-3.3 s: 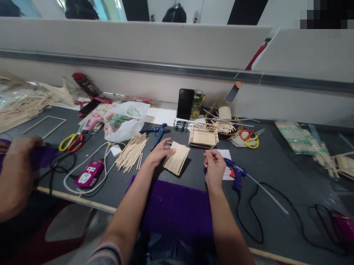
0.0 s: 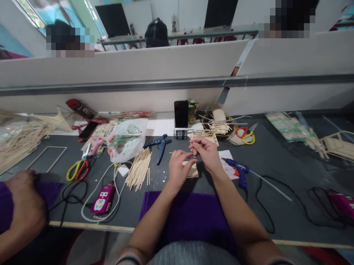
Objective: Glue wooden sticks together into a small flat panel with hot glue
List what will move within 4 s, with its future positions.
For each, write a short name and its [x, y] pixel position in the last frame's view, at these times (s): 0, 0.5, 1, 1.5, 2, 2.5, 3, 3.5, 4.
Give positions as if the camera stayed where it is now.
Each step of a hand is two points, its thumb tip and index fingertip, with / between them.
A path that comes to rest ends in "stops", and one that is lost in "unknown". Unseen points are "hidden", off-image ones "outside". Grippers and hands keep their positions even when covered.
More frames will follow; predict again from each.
white plastic bag of wrappers: [127, 140] [127, 140] [123, 137] [150, 119] [157, 123] [159, 128] [158, 127] [152, 119] [153, 120]
left hand: [196, 158]/[194, 156] [174, 157]/[176, 161] [150, 159]/[155, 162] [149, 137]/[153, 139] [158, 128]/[157, 129] [160, 140]/[158, 137] [151, 143]/[148, 139] [146, 138]/[135, 129] unknown
right hand: [192, 143]/[191, 142] [172, 139]/[170, 135] [131, 126]/[132, 125] [162, 119]/[155, 113] [169, 128]/[163, 120] [166, 136]/[168, 134] [155, 118]/[153, 118] [148, 104]/[143, 97] [155, 140]/[151, 140]

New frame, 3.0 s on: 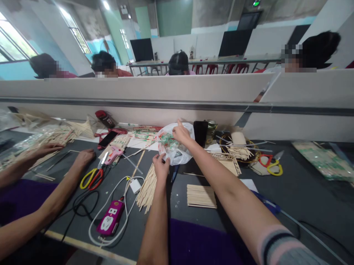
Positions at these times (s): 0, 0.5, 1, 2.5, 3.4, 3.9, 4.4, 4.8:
white plastic bag of wrappers: [175, 143] [170, 134] [172, 136] [171, 139] [173, 140] [173, 139] [173, 139] [176, 138]
left hand: [168, 158]/[165, 154] [163, 153]/[155, 143] unknown
right hand: [175, 134]/[172, 134] [170, 120]/[166, 114] [174, 156]/[169, 156] [174, 155]/[174, 152] [167, 126]/[164, 123] [196, 166]/[190, 164] [201, 183]/[192, 178] [205, 193]/[193, 188]

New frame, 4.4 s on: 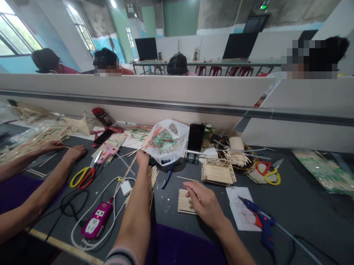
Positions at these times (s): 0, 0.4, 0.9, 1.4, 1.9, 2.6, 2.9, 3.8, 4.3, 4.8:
flat wooden stick panel: [191, 202] [191, 202] [191, 202] [191, 202] [191, 202] [191, 202] [191, 202] [191, 202] [201, 199] [203, 204]
left hand: [145, 150]/[144, 150] [158, 139]/[158, 137] [163, 166]/[164, 157] [191, 216]/[189, 203] [197, 209]/[196, 190] [185, 195]/[187, 192] [184, 194]/[186, 191] [201, 215]/[204, 190] [201, 213]/[203, 188] [203, 216]/[202, 187]
right hand: [191, 191]/[181, 186] [193, 203]/[182, 196] [230, 238]/[225, 236] [235, 246]/[229, 241] [239, 231]/[233, 226] [251, 209]/[248, 209] [278, 212]/[277, 220] [233, 214]/[231, 215] [225, 194]/[222, 194] [225, 192]/[223, 193]

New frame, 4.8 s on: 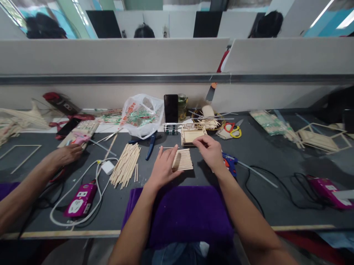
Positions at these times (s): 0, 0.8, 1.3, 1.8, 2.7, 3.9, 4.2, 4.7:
flat wooden stick panel: [180, 160] [163, 156] [157, 151] [153, 151] [157, 153] [179, 160] [178, 165] [175, 170]
left hand: [182, 170]/[178, 145] [150, 150]/[167, 147] [142, 148]/[161, 141] [139, 148]/[155, 140] [145, 151]/[160, 144] [172, 153]/[175, 153] [174, 157]/[176, 156] [171, 160]/[175, 160]
right hand: [195, 141]/[194, 144] [197, 150]/[195, 153] [199, 150]/[199, 154] [171, 158]/[170, 161] [129, 107]/[127, 104] [187, 161]/[186, 160] [186, 168]/[185, 163] [183, 158]/[180, 157]

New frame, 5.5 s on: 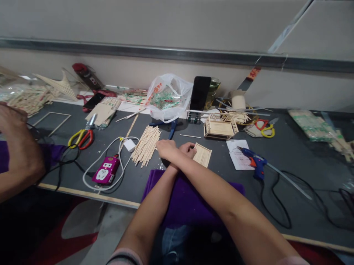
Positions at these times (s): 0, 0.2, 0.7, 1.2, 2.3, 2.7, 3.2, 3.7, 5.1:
pair of short wooden sticks: hidden hidden [219, 150] [205, 150] [198, 149] [201, 150] stops
left hand: [195, 150]/[196, 146] [195, 151]/[197, 146] [193, 146]/[200, 145] [210, 144]/[207, 146] [204, 141]/[200, 145] [206, 143]/[204, 144] [205, 142]/[202, 144] [206, 143]/[203, 145] [207, 142]/[204, 147]
right hand: [149, 148]/[150, 143] [147, 148]/[149, 142] [219, 149]/[218, 151] [210, 149]/[206, 154] [205, 154]/[203, 159] [205, 153]/[205, 159] [204, 156]/[205, 162] [204, 157]/[205, 162] [210, 154]/[208, 158]

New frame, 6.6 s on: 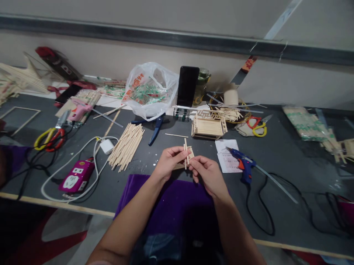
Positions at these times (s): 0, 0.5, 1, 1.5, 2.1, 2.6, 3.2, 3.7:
white plastic bag of wrappers: [151, 91] [151, 91] [151, 91] [151, 91] [151, 91] [150, 91] [75, 102] [78, 104]
pair of short wooden sticks: [186, 155] [189, 156] [187, 155] [188, 153] [178, 151] hidden hidden [178, 149]
left hand: [191, 152]/[191, 154] [195, 156]/[193, 158] [193, 154]/[192, 155] [195, 156]/[191, 158] [182, 147]/[184, 150] [177, 145]/[176, 145] [167, 141]/[173, 145] [184, 147]/[183, 146]
right hand: [191, 161]/[189, 165] [190, 164]/[190, 169] [204, 160]/[210, 167] [218, 150]/[214, 157] [150, 78]/[142, 75] [134, 111]/[135, 105] [80, 106]/[71, 104] [193, 147]/[192, 150]

